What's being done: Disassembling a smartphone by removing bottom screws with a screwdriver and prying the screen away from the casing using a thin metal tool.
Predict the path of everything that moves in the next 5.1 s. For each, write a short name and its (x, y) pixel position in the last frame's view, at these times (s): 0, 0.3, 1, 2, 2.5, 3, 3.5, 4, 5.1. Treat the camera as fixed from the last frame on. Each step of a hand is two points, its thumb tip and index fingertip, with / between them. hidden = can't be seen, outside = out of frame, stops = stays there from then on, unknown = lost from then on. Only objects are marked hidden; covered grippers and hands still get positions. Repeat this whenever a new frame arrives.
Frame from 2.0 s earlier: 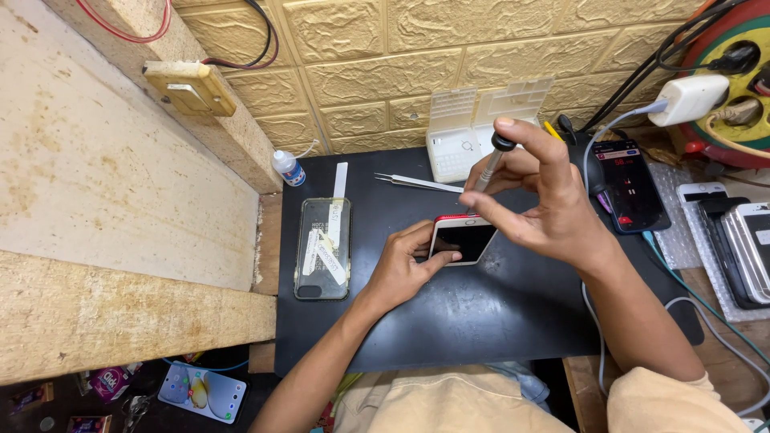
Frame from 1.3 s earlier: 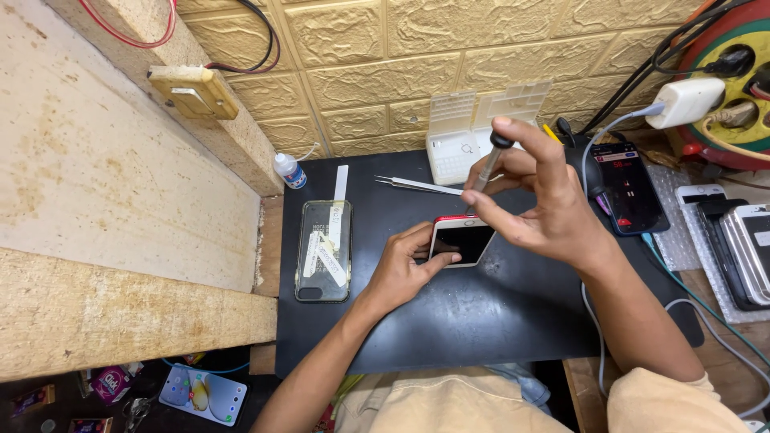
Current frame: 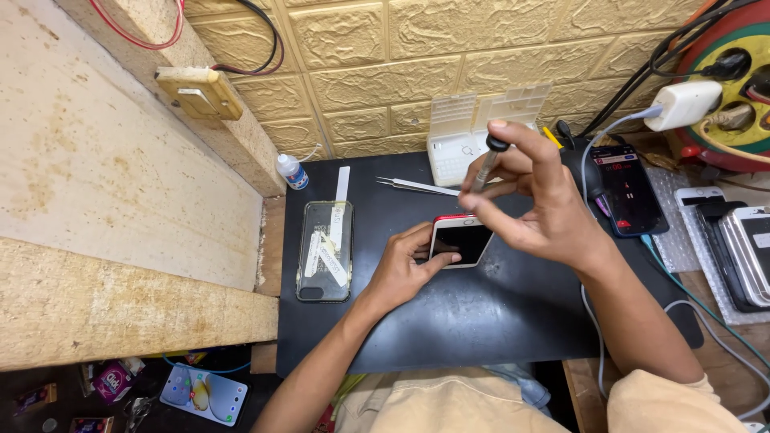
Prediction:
silver screwdriver with black cap: (484, 172) (485, 167) (477, 207) (454, 217) (512, 146) (491, 153) (510, 139) (512, 143) (523, 133)
left hand: (458, 255)/(458, 234) (458, 256)/(458, 237) (457, 254)/(457, 243) (457, 254)/(460, 243) (461, 259)/(462, 252) (459, 256)/(462, 247) (463, 254)/(463, 243) stops
right hand: (467, 203)/(496, 129) (468, 199)/(497, 125) (472, 213)/(467, 217) (464, 214)/(477, 215) (509, 159)/(522, 156) (496, 161)/(501, 155) (514, 150)/(517, 145) (511, 153)/(516, 150) (523, 143)/(528, 140)

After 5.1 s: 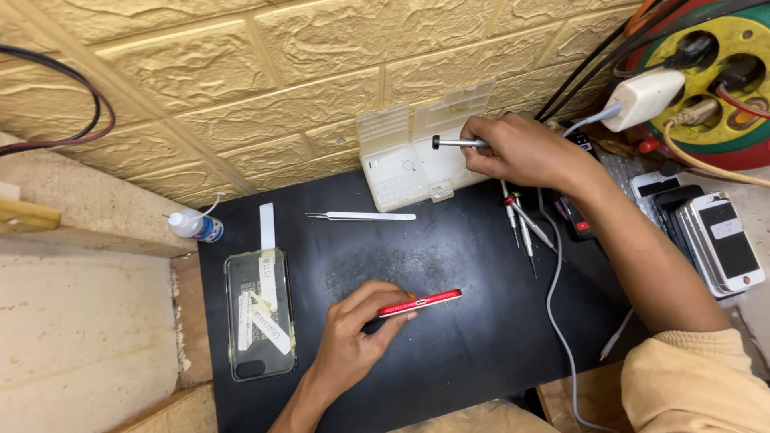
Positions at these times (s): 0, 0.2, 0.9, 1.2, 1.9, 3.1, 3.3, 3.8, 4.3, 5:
silver screwdriver with black cap: (466, 143) (466, 147) (471, 150) (441, 155) (448, 155) (449, 169) (445, 170) (453, 163) (444, 163) (488, 159)
left hand: (415, 313)/(413, 303) (415, 310)/(413, 301) (416, 308)/(414, 297) (412, 309)/(412, 293) (408, 306)/(408, 288) (409, 306)/(410, 290) (410, 305)/(409, 292) stops
right hand: (467, 156)/(473, 150) (466, 159)/(474, 152) (475, 165)/(484, 161) (445, 171)/(450, 159) (456, 162)/(447, 162) (458, 175)/(438, 174) (458, 177)/(432, 174) (464, 170)/(448, 176) (454, 171)/(436, 174) (499, 173)/(503, 179)

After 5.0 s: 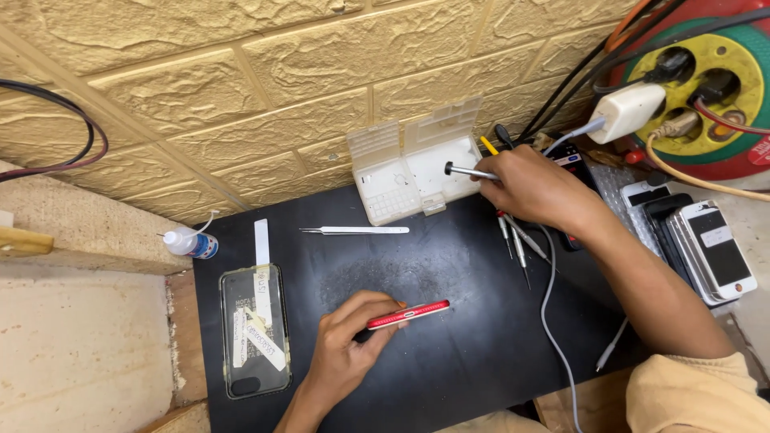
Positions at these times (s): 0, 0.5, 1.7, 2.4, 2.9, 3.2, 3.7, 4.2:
silver screwdriver with black cap: (478, 173) (491, 180) (468, 203) (471, 203) (508, 242) (617, 257) (581, 265) (587, 290)
right hand: (489, 187)/(493, 193) (500, 191)/(492, 189) (472, 203)/(460, 193) (475, 190)/(457, 195) (516, 223)/(503, 231) (601, 242)/(604, 235) (572, 263)/(575, 248) (582, 266)/(588, 249)

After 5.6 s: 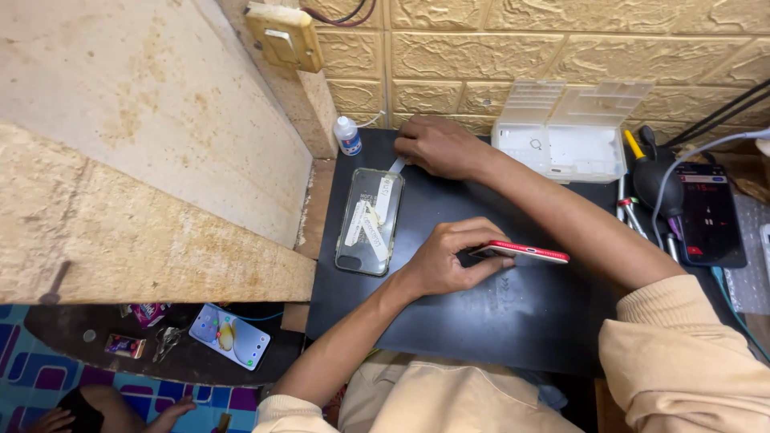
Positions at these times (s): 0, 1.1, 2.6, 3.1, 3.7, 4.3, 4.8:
red smartphone with white front: (520, 251) (527, 232) (534, 231) (531, 233) (532, 234) (549, 232) (553, 232)
thin flat metal pry tool: (396, 168) (656, 192) (603, 277) (593, 272) (611, 238) (610, 204) (604, 181)
left hand: (510, 259)/(516, 252) (522, 241)/(531, 221) (546, 223)/(555, 207) (547, 226)/(557, 210) (547, 227)/(555, 208) (571, 236)/(566, 202) (574, 236)/(569, 209)
right hand: (407, 161)/(405, 152) (636, 211)/(634, 205) (579, 231)/(579, 236) (593, 235)/(575, 233) (586, 219)/(583, 219) (582, 212)/(586, 212) (577, 208)/(576, 200)

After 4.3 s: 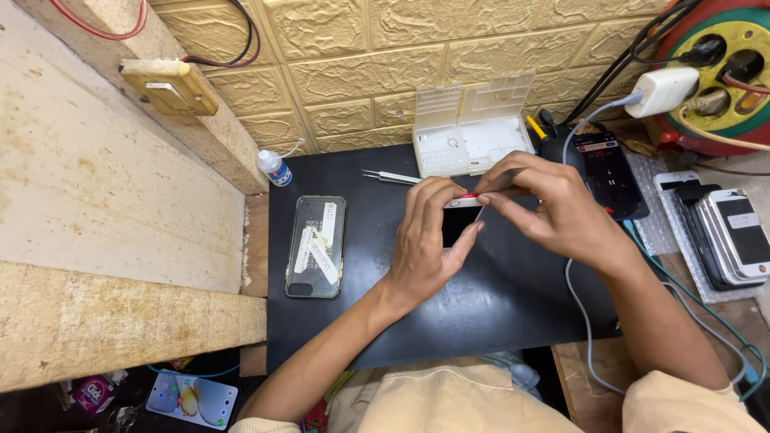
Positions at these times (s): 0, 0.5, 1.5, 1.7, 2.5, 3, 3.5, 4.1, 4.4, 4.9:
thin flat metal pry tool: (503, 184) (497, 165) (524, 176) (523, 174) (525, 212) (520, 220) (510, 232) (536, 214) (530, 209) (528, 212)
left hand: (479, 219)/(464, 190) (483, 219)/(470, 196) (484, 223)/(478, 196) (480, 229)/(481, 197) (462, 232)/(479, 197) (465, 227)/(480, 196) (467, 224)/(482, 195) (461, 225)/(480, 196) stops
right hand: (480, 196)/(483, 195) (479, 193)/(477, 186) (489, 196)/(488, 194) (485, 199)/(484, 189) (483, 206)/(493, 202) (478, 214)/(486, 211) (475, 226)/(480, 223) (492, 207)/(498, 203) (485, 204)/(493, 198) (486, 204)/(492, 201)

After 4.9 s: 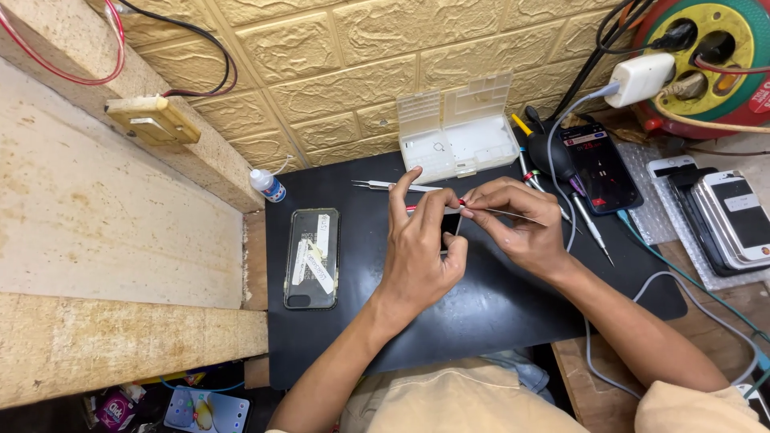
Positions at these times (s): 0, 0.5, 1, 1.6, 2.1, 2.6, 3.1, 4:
red smartphone with white front: (448, 224) (449, 226) (452, 226) (453, 229) (438, 229) (433, 228) (432, 230) (426, 230)
thin flat metal pry tool: (505, 214) (510, 218) (533, 209) (527, 216) (495, 201) (468, 196) (458, 196) (431, 196)
left hand: (444, 237)/(454, 205) (453, 242)/(460, 210) (467, 217)/(460, 212) (469, 217)/(460, 216) (464, 222)/(423, 191) (463, 223)/(417, 191) (464, 225)/(418, 194) (470, 224)/(393, 193)
right hand: (465, 209)/(470, 206) (468, 213)/(472, 209) (488, 204)/(495, 201) (482, 218)/(488, 210) (456, 212)/(453, 208) (437, 207)/(436, 211) (433, 213)/(433, 213) (416, 214)/(418, 214)

